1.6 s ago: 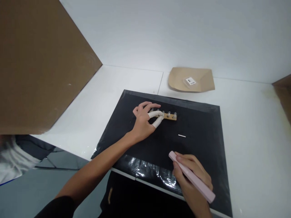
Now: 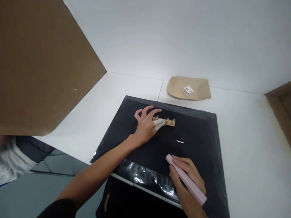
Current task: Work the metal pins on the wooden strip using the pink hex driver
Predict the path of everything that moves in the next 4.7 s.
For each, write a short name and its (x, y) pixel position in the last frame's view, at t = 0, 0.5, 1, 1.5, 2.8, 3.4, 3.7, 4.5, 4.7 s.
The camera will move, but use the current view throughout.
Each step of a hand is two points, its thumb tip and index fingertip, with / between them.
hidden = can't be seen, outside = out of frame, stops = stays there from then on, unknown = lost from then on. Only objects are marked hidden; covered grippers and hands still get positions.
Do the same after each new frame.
metal pin with clear tip: (165, 121) (152, 136) (150, 135) (148, 136) (164, 118) stops
left hand: (162, 122)/(164, 122) (150, 138)/(152, 138) (148, 138)/(148, 136) (146, 137)/(147, 138) (161, 120)/(163, 120) (160, 122)/(161, 117) (161, 127)/(162, 111) (159, 123)/(161, 121) (160, 124)/(162, 121)

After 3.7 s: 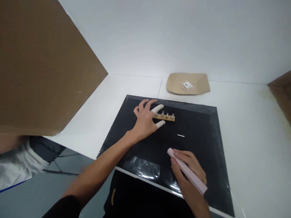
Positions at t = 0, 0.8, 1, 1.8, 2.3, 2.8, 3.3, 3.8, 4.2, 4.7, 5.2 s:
pink stick-shaped tool: (187, 171) (184, 170) (184, 171) (184, 172) (184, 172) (185, 173) (183, 172) (183, 173) (183, 173) (182, 173) (179, 169)
metal pin with clear tip: (167, 115) (167, 115) (167, 115) (167, 115) (167, 115) (167, 115) (167, 115) (168, 116) (167, 121) (143, 140) (143, 139)
left hand: (161, 122)/(162, 107) (160, 119)/(162, 117) (160, 120)/(162, 117) (161, 118)/(162, 115) (164, 116)/(161, 114) (162, 119)/(163, 114) (166, 120)/(167, 112) (165, 119)/(165, 120) (164, 122)/(166, 123) (145, 142)/(145, 137) (145, 140)/(146, 138)
right hand: (174, 159)/(172, 156) (172, 160)/(171, 156) (172, 161)/(170, 156) (172, 161)/(171, 156) (172, 161)/(171, 156) (173, 161)/(172, 157) (172, 161)/(170, 156) (172, 162)/(170, 157) (171, 162)/(169, 157) (170, 163)/(167, 160) (168, 161)/(167, 156)

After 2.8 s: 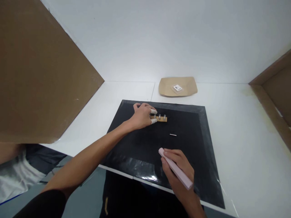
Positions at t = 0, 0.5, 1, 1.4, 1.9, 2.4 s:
metal pin with clear tip: (160, 116) (160, 116) (160, 117) (159, 121) (138, 142) (138, 140)
left hand: (156, 121)/(157, 116) (159, 121)/(160, 113) (159, 120)/(158, 121) (157, 123)/(159, 124) (141, 144)/(140, 139) (140, 141)/(141, 140)

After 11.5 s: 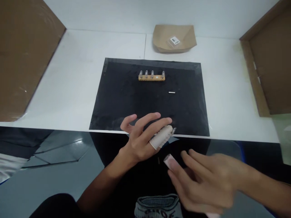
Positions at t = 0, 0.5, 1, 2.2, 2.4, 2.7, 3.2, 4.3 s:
pink stick-shaped tool: (186, 183) hidden hidden (188, 138) (187, 140) (186, 140) (185, 140) (183, 140)
metal pin with clear tip: (174, 131) (173, 129) (170, 120) (155, 77) (158, 76) (159, 76) (159, 75) hidden
left hand: (166, 130)/(169, 132) (171, 131)/(171, 131) (170, 122)/(169, 122) (154, 82)/(154, 80) (156, 80)/(155, 74) (157, 79)/(156, 72) (156, 77)/(155, 76) (159, 77)/(158, 74)

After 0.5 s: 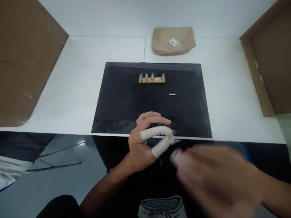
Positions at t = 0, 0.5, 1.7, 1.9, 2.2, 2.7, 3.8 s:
metal pin with clear tip: (173, 133) (170, 123) (155, 80) (158, 78) (159, 78) (159, 77) hidden
left hand: (172, 134)/(171, 134) (170, 125)/(169, 125) (154, 85)/(154, 83) (156, 82)/(155, 77) (157, 82)/(156, 74) (156, 79)/(154, 78) (159, 79)/(158, 77)

